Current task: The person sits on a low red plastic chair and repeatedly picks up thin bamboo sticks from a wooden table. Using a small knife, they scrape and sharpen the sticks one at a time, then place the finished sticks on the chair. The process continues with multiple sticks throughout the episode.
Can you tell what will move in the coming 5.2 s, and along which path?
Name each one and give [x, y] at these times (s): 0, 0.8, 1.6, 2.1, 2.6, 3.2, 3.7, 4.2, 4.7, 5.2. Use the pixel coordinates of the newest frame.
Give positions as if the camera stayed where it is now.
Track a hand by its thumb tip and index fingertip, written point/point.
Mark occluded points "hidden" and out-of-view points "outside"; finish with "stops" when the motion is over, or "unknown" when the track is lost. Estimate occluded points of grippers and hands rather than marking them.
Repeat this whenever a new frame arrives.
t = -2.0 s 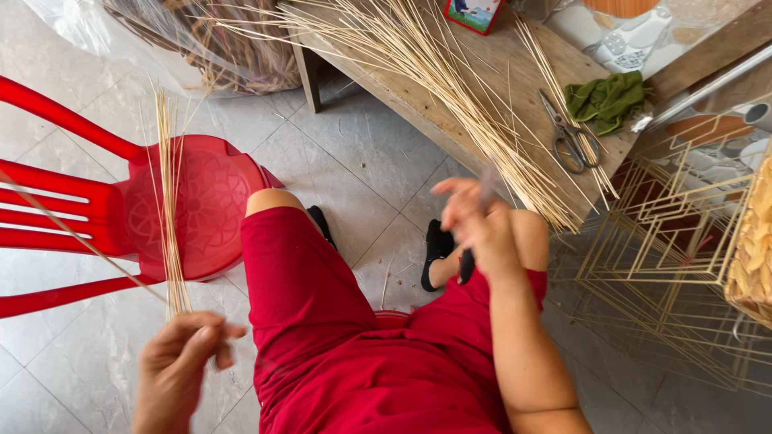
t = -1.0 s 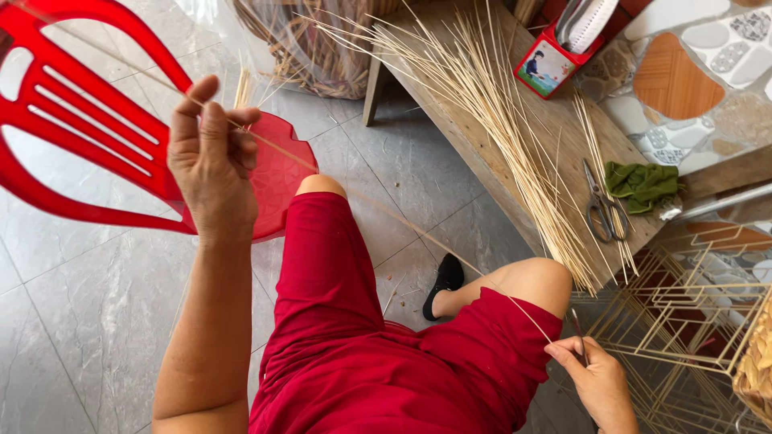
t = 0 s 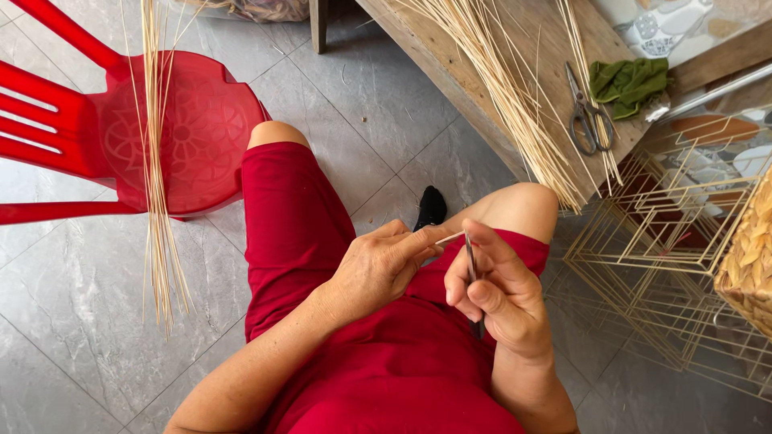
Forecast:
small knife with black handle: [474, 283] [463, 289] [458, 291] [458, 285] [463, 290] [462, 290] [461, 290] [458, 291] [457, 289] [456, 282]
left hand: [433, 253]/[445, 229] [442, 245]/[451, 221] [427, 234]/[446, 215] [434, 228]/[449, 212] [444, 236]/[450, 215] [440, 235]/[449, 215] [440, 236]/[447, 215] [439, 235]/[445, 216] [435, 231]/[444, 215] [435, 229]/[441, 214]
right hand: [483, 287]/[476, 219] [483, 281]/[469, 221] [475, 282]/[461, 225] [478, 276]/[468, 223] [485, 282]/[467, 223] [484, 282]/[466, 224] [481, 282]/[465, 224] [478, 282]/[461, 224] [478, 282]/[462, 226] [473, 271]/[461, 218]

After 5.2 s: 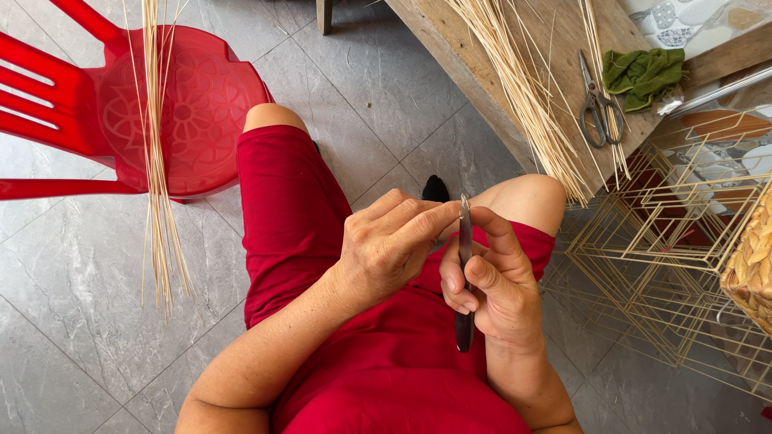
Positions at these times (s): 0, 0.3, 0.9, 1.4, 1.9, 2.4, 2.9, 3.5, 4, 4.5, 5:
small knife with black handle: [464, 274] [462, 271] [454, 263] [439, 272] [433, 259] [453, 225] [459, 240] [504, 222] [604, 242] [488, 252] [470, 210]
thin bamboo stick: [460, 217] [459, 210] [452, 199] [437, 176] [389, 131] [489, 116] [509, 122] [557, 171] [564, 155] [320, 148] [404, 182]
left hand: [446, 219]/[455, 203] [452, 220]/[452, 200] [446, 211]/[440, 171] [452, 149]/[442, 140] outside/[331, 22] [374, 92]/[365, 65] [454, 163]/[449, 154] [403, 136]/[402, 144] [398, 149]/[386, 134] [200, 104]/[208, 76] [176, 199]/[130, 189]
right hand: [483, 263]/[472, 209] [481, 254]/[469, 202] [466, 238]/[455, 193] [424, 222]/[412, 194] [411, 208]/[402, 186] [450, 185]/[437, 162] [463, 186]/[451, 160] [533, 191]/[518, 157] [640, 233]/[633, 192] [495, 233]/[468, 200] [478, 213]/[451, 194]

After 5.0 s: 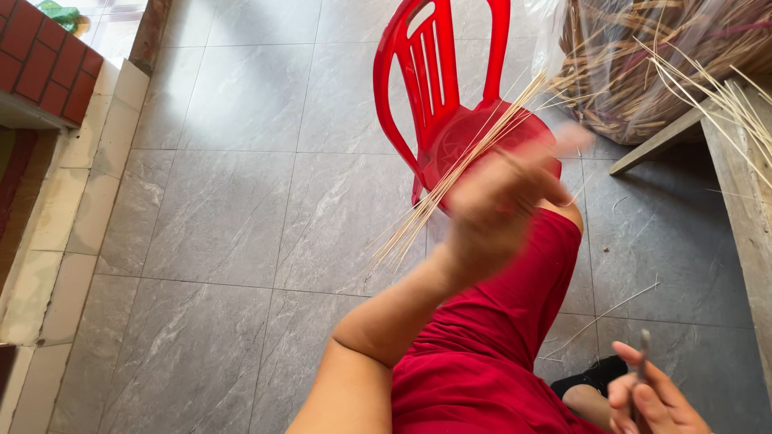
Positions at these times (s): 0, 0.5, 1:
small knife with black handle: [637, 386] outside outside
thin bamboo stick: [640, 308] [726, 423] [718, 369]
left hand: [556, 192]/[560, 171] [680, 421]/[732, 410] [685, 365]/[729, 357]
right hand: [646, 396]/[627, 356] [718, 426]/[747, 391] outside/[748, 387]

